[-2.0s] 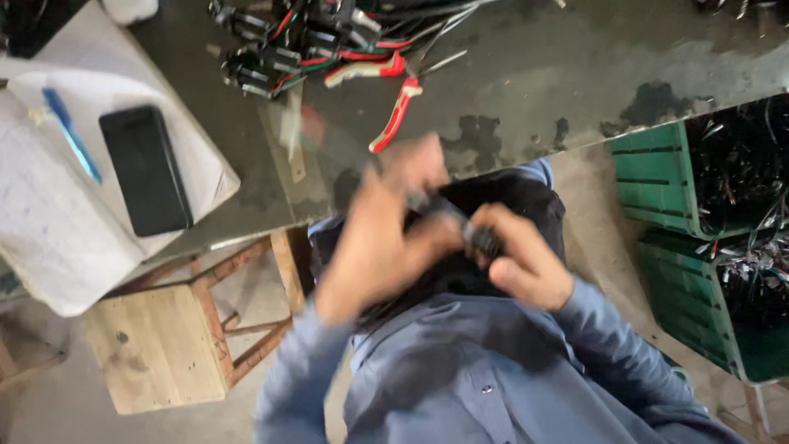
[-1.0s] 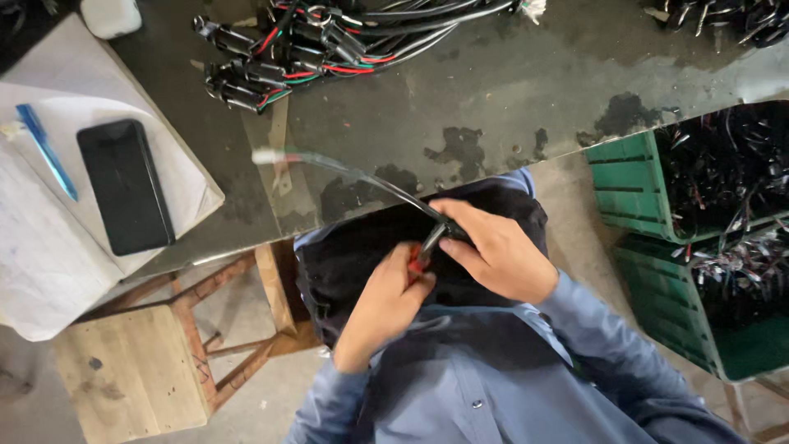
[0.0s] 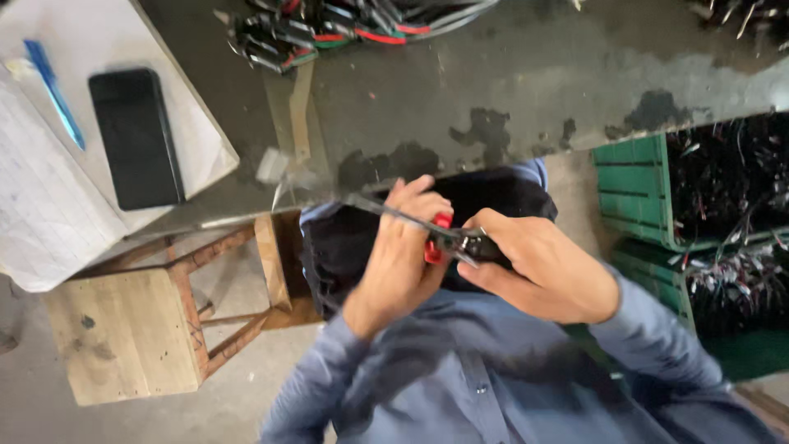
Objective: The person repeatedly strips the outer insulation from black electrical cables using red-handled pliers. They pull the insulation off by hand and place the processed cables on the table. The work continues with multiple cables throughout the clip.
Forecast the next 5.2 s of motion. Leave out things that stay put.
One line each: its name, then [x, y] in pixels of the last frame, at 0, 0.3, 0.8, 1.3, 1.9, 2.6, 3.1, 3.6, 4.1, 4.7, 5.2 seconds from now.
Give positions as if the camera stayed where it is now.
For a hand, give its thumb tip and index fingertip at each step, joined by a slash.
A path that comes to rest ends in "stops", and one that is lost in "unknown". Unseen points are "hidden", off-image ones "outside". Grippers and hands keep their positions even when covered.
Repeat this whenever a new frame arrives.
red-handled pliers: [441, 241] [439, 228] [404, 127] [399, 75] [399, 75] [399, 75] [399, 75] [399, 75] [399, 75] [387, 172] [448, 235]
black cable with switch: [385, 211] [384, 188] hidden hidden hidden hidden hidden hidden hidden hidden hidden
black cable with switch: hidden hidden hidden hidden [496, 210] [359, 156] [386, 142] [364, 164] [363, 202] [428, 128] [401, 153]
left hand: [451, 237]/[443, 211] [452, 231]/[441, 209] [405, 134]/[378, 89] unknown
right hand: [467, 266]/[472, 239] [468, 246]/[473, 220] [616, 126]/[645, 95] [493, 194]/[501, 164] [563, 147]/[524, 163] [438, 243]/[431, 217] [433, 255]/[432, 217] [448, 250]/[452, 221] [454, 263]/[453, 259] [468, 226]/[465, 202] [474, 242]/[457, 211]

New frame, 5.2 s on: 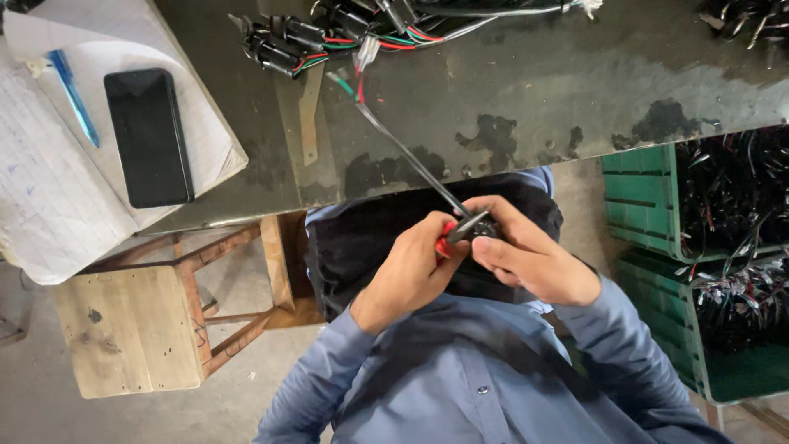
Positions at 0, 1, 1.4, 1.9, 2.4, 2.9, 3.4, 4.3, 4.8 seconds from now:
red-handled pliers: [451, 236] [438, 238] [446, 250] [419, 232] [409, 170] [395, 75] stops
black cable with switch: [404, 153] [394, 158] [375, 232] [720, 119] hidden hidden hidden hidden hidden
black cable with switch: hidden hidden hidden hidden hidden [487, 212] [483, 207] [301, 221] [327, 208]
left hand: [460, 249]/[452, 231] [444, 255]/[432, 241] [453, 245]/[447, 220] [418, 239]/[406, 227] unknown
right hand: [477, 243]/[460, 211] [461, 232]/[469, 205] [478, 293]/[480, 271] [610, 163]/[631, 144] [470, 218]/[474, 175] [465, 240]/[443, 213] [525, 197]/[501, 189] [430, 273]/[427, 241] [440, 261]/[434, 228]

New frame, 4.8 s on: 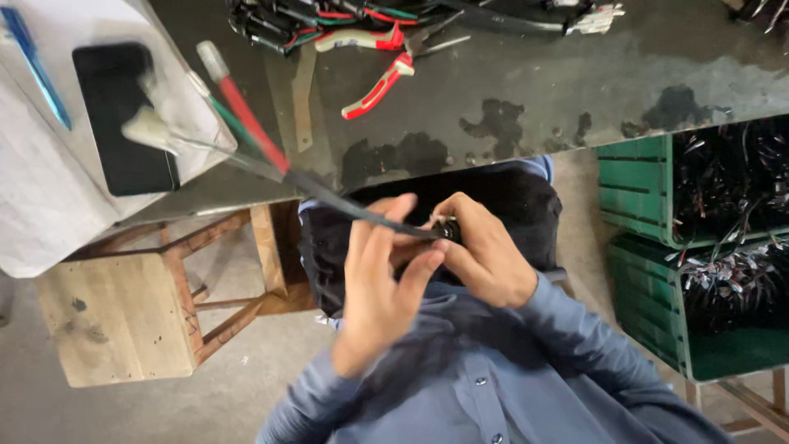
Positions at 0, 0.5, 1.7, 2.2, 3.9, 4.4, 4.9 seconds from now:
red-handled pliers: [399, 52] [399, 52] [449, 227] [428, 244] [428, 61] stops
black cable with switch: [323, 195] [325, 196] [388, 152] [380, 151] hidden hidden hidden
black cable with switch: hidden hidden hidden hidden hidden [521, 199] [357, 156]
left hand: [442, 245]/[426, 200] [435, 264]/[445, 239] [454, 241]/[453, 223] [434, 253]/[417, 249] outside [468, 239]/[463, 225] [371, 216]/[400, 224]
right hand: [440, 250]/[435, 216] [449, 261]/[450, 254] [467, 243]/[456, 202] [460, 228]/[459, 200] [487, 215]/[499, 185] [526, 184]/[494, 188] [421, 252]/[424, 230]

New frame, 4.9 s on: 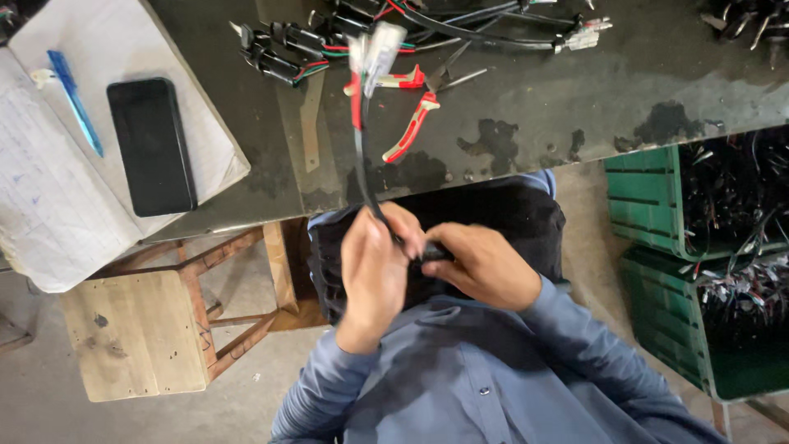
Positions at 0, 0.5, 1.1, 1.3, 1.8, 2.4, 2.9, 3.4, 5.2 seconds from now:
red-handled pliers: [423, 91] [423, 91] [423, 91] [423, 91] [423, 91] [430, 108] [449, 239] [424, 248] [409, 97]
black cable with switch: [364, 179] [358, 166] [343, 175] [348, 176] [340, 205] [452, 127] [395, 175] [384, 163] hidden
left hand: [375, 232]/[403, 241] [380, 233]/[406, 221] [431, 254]/[418, 226] [434, 248]/[414, 214] [440, 261]/[449, 239] [434, 139]/[414, 99] [462, 250]/[455, 231] [431, 260]/[419, 249] unknown
right hand: [425, 269]/[428, 248] [446, 252]/[437, 235] [446, 262]/[435, 241] [442, 260]/[438, 229] [450, 261]/[455, 245] [485, 228]/[489, 199] [476, 256]/[459, 218] [454, 237]/[448, 212] [502, 215]/[516, 188]

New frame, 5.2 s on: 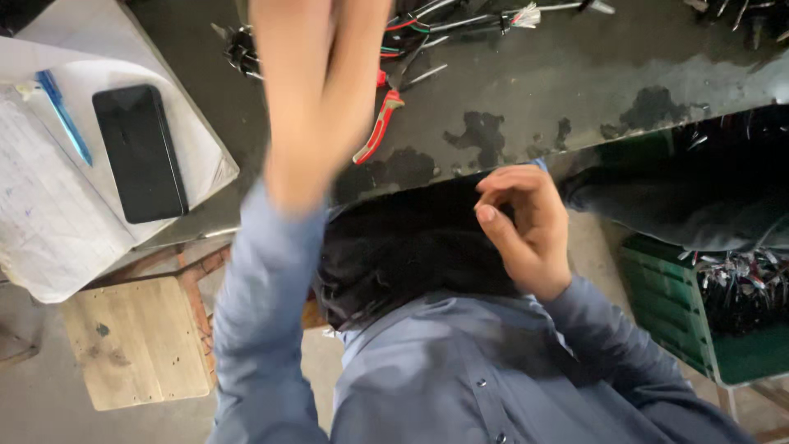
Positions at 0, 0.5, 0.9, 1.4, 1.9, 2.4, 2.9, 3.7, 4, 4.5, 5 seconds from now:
red-handled pliers: [390, 94] [390, 94] [390, 94] [390, 94] [390, 94] [390, 94] [392, 117] [411, 236] [410, 238] [419, 233] [416, 249]
black cable with switch: hidden [462, 215] [302, 216] [332, 160] [323, 185] [338, 220] [399, 117] [368, 148] [362, 153] [365, 159] [362, 183]
right hand: [483, 208]/[495, 179] [506, 153]/[475, 165] [416, 267]/[419, 247] [426, 252]/[419, 223] [435, 245]/[436, 221] [442, 252]/[440, 253] [455, 212]/[455, 184] [435, 227]/[429, 193] [435, 225]/[428, 198] [435, 225]/[441, 202] [427, 242]/[435, 220]

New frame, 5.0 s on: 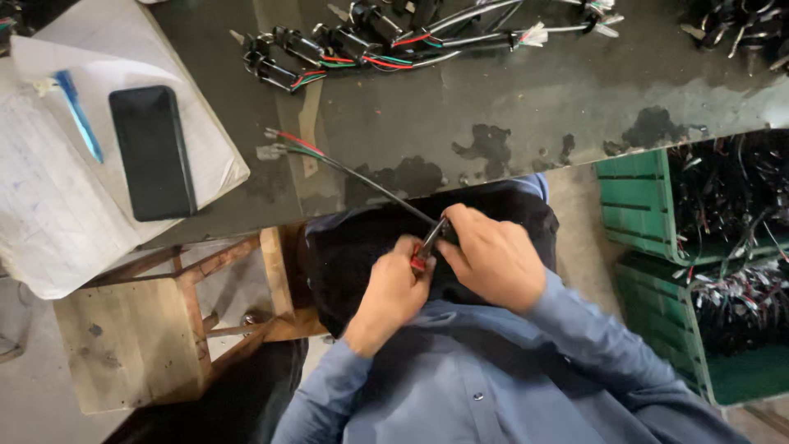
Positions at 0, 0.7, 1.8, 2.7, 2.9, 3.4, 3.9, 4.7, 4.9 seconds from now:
red-handled pliers: [423, 254] [403, 108] [403, 108] [403, 108] [403, 108] [403, 108] [403, 108] [421, 245] [420, 245]
black cable with switch: hidden hidden [469, 205] [386, 152] [363, 157] [332, 184] [428, 130] [370, 178] [374, 170]
left hand: [434, 255]/[422, 240] [386, 42]/outside [432, 241]/[440, 254] [417, 247]/[404, 225] [420, 243]/[406, 216] [431, 248]/[434, 227] [435, 187]/[400, 127] [432, 258]/[424, 241] [420, 260]/[408, 248]
right hand: [435, 246]/[444, 225] [464, 220]/[475, 176] [510, 204]/[484, 192] [428, 264]/[421, 229] [426, 261]/[418, 225] [438, 248]/[445, 232] [471, 234]/[459, 217] [449, 243]/[437, 203] [445, 237]/[438, 211]

